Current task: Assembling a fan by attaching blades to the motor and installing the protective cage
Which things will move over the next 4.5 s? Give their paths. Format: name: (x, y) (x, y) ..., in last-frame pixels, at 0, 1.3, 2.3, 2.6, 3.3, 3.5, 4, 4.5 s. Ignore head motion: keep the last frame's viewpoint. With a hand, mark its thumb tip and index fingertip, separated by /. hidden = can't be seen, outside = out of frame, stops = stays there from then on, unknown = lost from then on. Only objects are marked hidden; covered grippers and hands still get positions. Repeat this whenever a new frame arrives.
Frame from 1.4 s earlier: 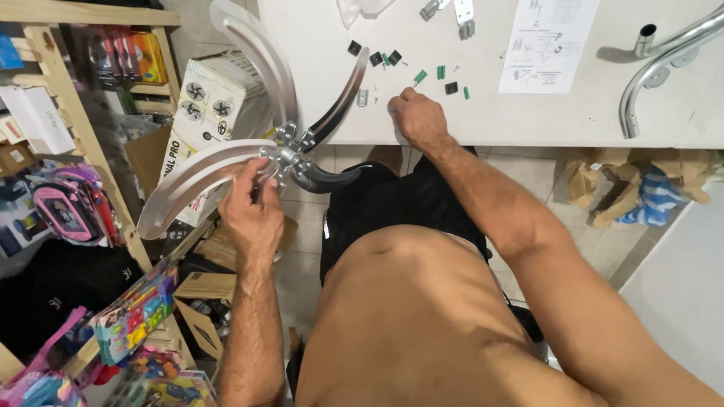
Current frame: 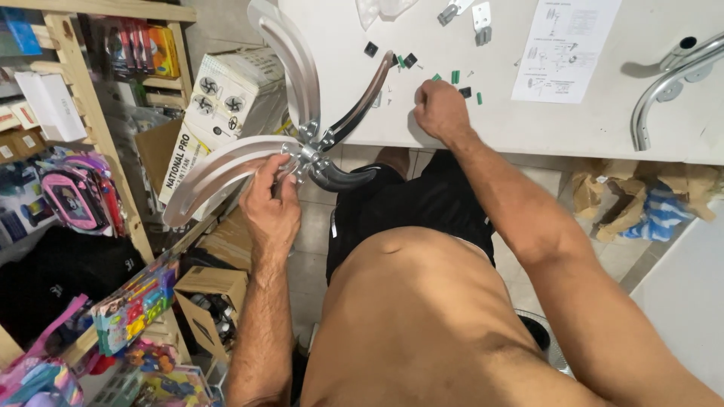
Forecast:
silver five-blade fan propeller: (307, 154) (344, 148) (367, 140) (337, 146) (303, 161) (300, 164) (306, 155) (333, 151)
left hand: (289, 178)/(286, 158) (318, 167)/(325, 151) (344, 148)/(361, 135) (308, 162)/(313, 146) (278, 182)/(281, 164) (276, 186)/(277, 168) (283, 180)/(286, 158) (310, 171)/(314, 148)
right hand: (421, 102)/(421, 102) (356, 144)/(359, 129) (478, 97)/(477, 91) (541, 87)/(542, 78) (427, 74)/(426, 72) (424, 64)/(425, 72) (434, 73)/(438, 74) (350, 141)/(341, 141)

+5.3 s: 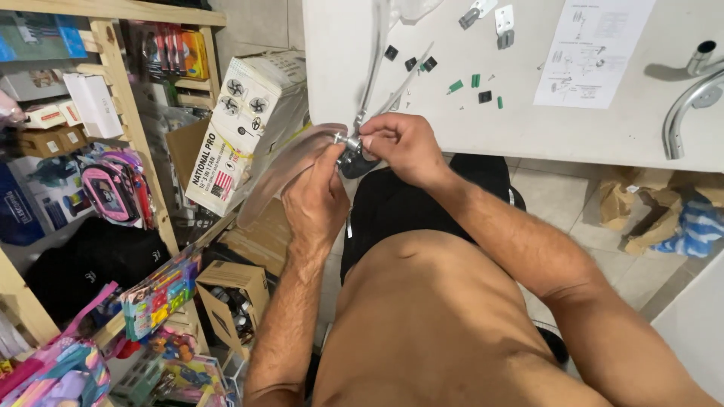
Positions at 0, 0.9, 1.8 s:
silver five-blade fan propeller: (352, 145) (321, 154) (274, 185)
small clear plastic bag: (414, 9) (414, 9) outside
left hand: (329, 159)/(345, 142) (299, 169)/(299, 154) (261, 211)/(254, 197)
right hand: (364, 139)/(360, 130) (544, 75)/(544, 66) outside

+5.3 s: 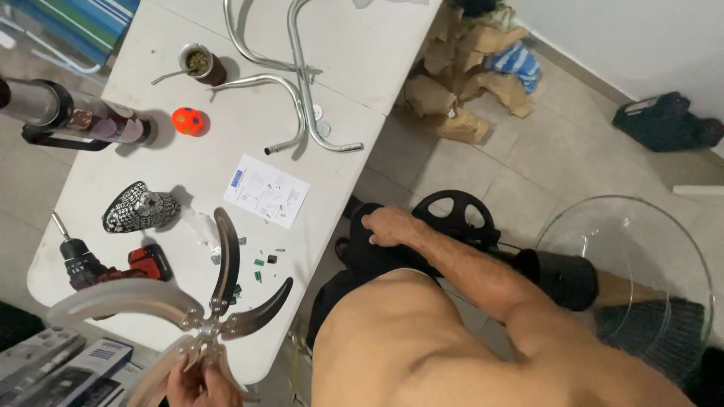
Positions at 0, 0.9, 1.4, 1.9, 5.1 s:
silver five-blade fan propeller: (208, 332) (268, 176) (286, 158) (294, 129) hidden
left hand: (207, 358)/(188, 353) (258, 200)/(243, 190) (284, 178)/(270, 178) (295, 148)/(278, 146) unknown
right hand: (372, 239)/(372, 228) (403, 146)/(400, 134) outside outside outside

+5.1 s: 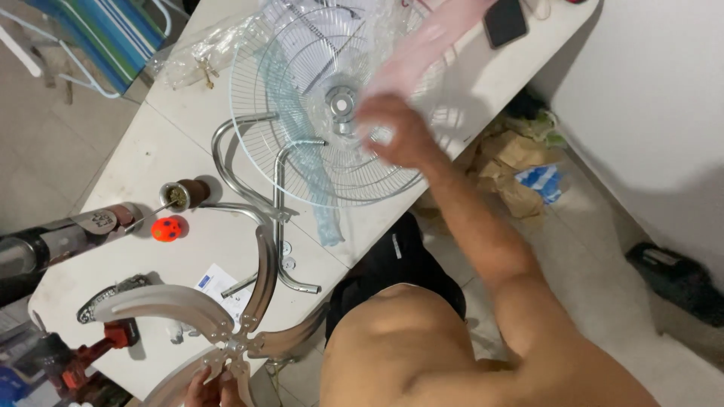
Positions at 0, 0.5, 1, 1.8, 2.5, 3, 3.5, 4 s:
silver five-blade fan propeller: hidden hidden (237, 351) (234, 364) outside outside outside outside
pink plastic sleeve: (424, 47) (323, 117) (329, 117) (407, 82) (435, 81) stops
right hand: (361, 143)/(356, 121) (341, 196)/(332, 185) (342, 193)/(327, 170) (377, 120)/(375, 95) (344, 256)/(332, 243) (301, 293)/(301, 273) (286, 352)/(286, 330) (153, 389)/(146, 375)

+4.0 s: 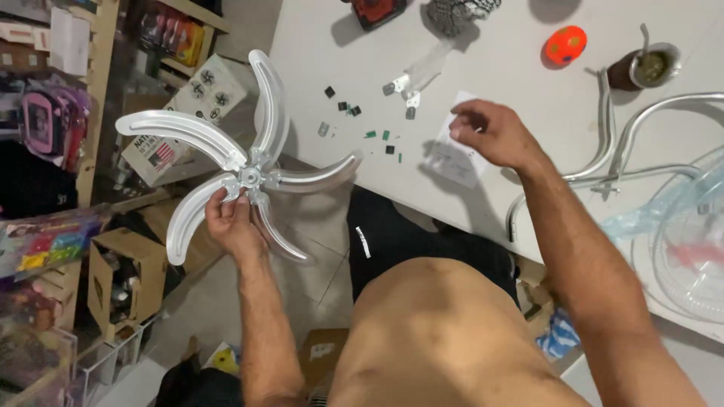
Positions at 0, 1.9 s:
silver five-blade fan propeller: (250, 177) outside
left hand: (247, 197)/(223, 190) (303, 38)/(305, 16)

